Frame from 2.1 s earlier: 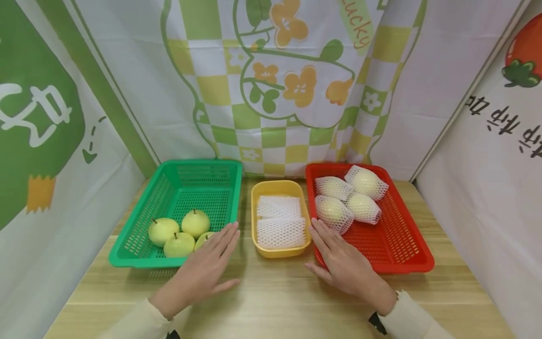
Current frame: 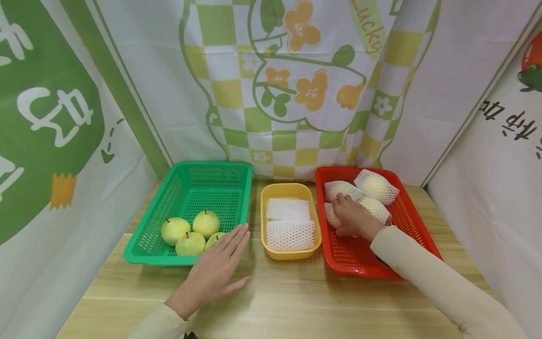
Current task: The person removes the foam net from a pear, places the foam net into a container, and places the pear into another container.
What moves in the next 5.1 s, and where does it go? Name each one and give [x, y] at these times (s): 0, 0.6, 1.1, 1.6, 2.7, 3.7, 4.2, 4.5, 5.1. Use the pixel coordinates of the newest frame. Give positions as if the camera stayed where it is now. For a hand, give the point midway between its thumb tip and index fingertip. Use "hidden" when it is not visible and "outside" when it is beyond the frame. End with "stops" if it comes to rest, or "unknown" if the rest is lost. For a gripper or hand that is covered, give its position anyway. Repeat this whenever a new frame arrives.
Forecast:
yellow pear: [336, 216] [333, 195] [321, 206] [296, 259] [284, 287] [292, 285] [291, 285] [282, 285] [272, 287]
white foam net: [336, 217] [332, 195] [319, 206] [294, 259] [283, 287] [289, 286] [290, 285] [289, 285] [286, 285]
right hand: [326, 215] [324, 195] [311, 208] [288, 257] [279, 283] [283, 280] [281, 279] [281, 280] [281, 285]

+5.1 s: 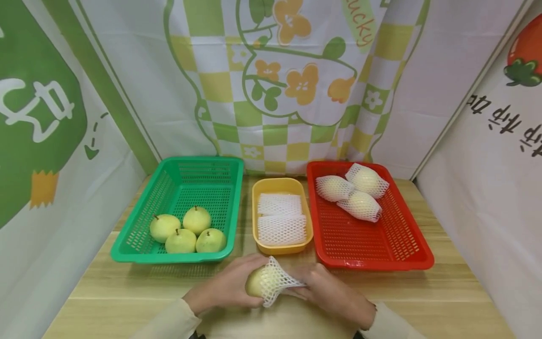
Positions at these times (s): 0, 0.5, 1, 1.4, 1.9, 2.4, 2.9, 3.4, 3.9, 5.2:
yellow pear: [263, 282] [249, 285] stops
white foam net: [278, 281] [290, 288] [300, 237] [286, 195] [275, 191] [273, 205] [273, 208] [276, 216] [275, 208] [280, 206]
left hand: [262, 278] [248, 280] stops
right hand: [273, 280] [289, 286] [302, 236] [286, 196] [273, 189] [272, 207] [271, 213] [273, 222] [274, 208] [297, 245]

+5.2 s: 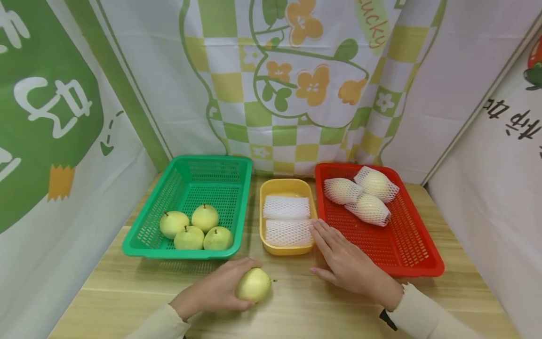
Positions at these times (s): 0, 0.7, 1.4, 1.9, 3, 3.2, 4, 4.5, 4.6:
yellow pear: [253, 285] [224, 221] [189, 188] [188, 199] [186, 203] stops
left hand: [252, 282] [225, 223] [191, 185] [187, 195] [194, 182] [208, 189] [243, 236] stops

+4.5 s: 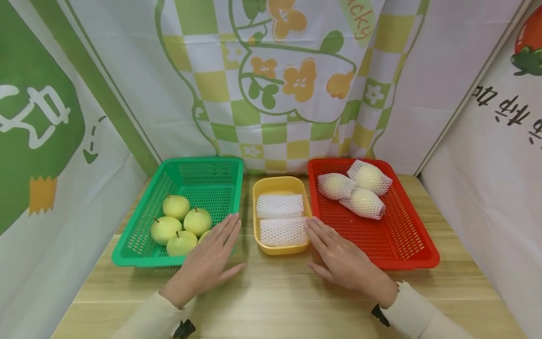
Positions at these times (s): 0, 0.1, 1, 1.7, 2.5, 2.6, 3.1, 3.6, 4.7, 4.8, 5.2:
yellow pear: [335, 186] [335, 186] [335, 186] [332, 185] [329, 182] [327, 177] [318, 174] [300, 222] [286, 283] [287, 281] [288, 276]
white foam net: [336, 186] [336, 186] [336, 186] [329, 185] [327, 182] [325, 177] [315, 174] [297, 223] [283, 283] [285, 281] [287, 276]
right hand: [299, 245] [299, 245] [318, 183] [320, 184] [318, 182] [318, 179] [309, 175] [288, 222] [277, 278] [279, 277] [286, 272]

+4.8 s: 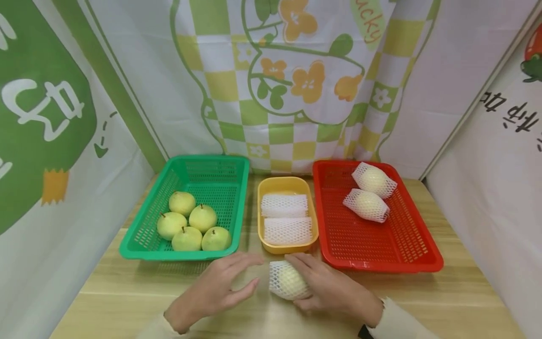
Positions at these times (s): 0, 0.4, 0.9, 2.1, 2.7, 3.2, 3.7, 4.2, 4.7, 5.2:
yellow pear: [290, 280] [291, 275] [292, 276] [275, 281] [256, 284] stops
white foam net: [289, 280] [290, 275] [293, 276] [291, 280] [296, 285] [301, 231] [286, 184] [277, 179] [276, 188] [278, 193]
left hand: [256, 268] [264, 272] [278, 271] [271, 278] [252, 280] stops
right hand: [282, 276] [290, 271] [289, 270] [290, 282] [297, 281] [304, 230] [287, 185] [277, 178] [276, 191] [280, 196]

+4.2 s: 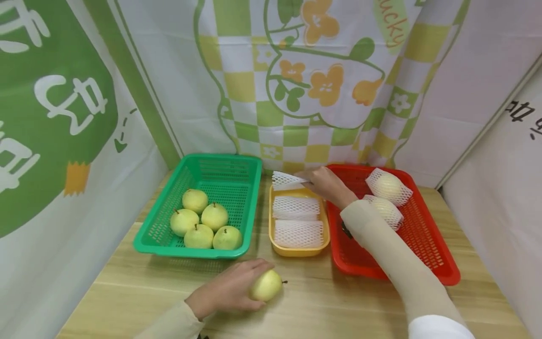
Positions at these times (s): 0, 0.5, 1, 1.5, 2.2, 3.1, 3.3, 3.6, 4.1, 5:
yellow pear: [266, 285] [266, 286] [266, 285] [266, 285] [267, 285] [267, 284] [267, 285] [267, 288] [260, 265] [234, 201]
white foam net: [290, 181] [289, 190] [290, 195] [297, 190] stops
left hand: [262, 281] [261, 281] [262, 281] [262, 281] [263, 280] [263, 280] [263, 281] [264, 285] [260, 263] [233, 203]
right hand: [289, 180] [288, 193] [292, 198] [301, 189] [317, 222] [315, 247] stops

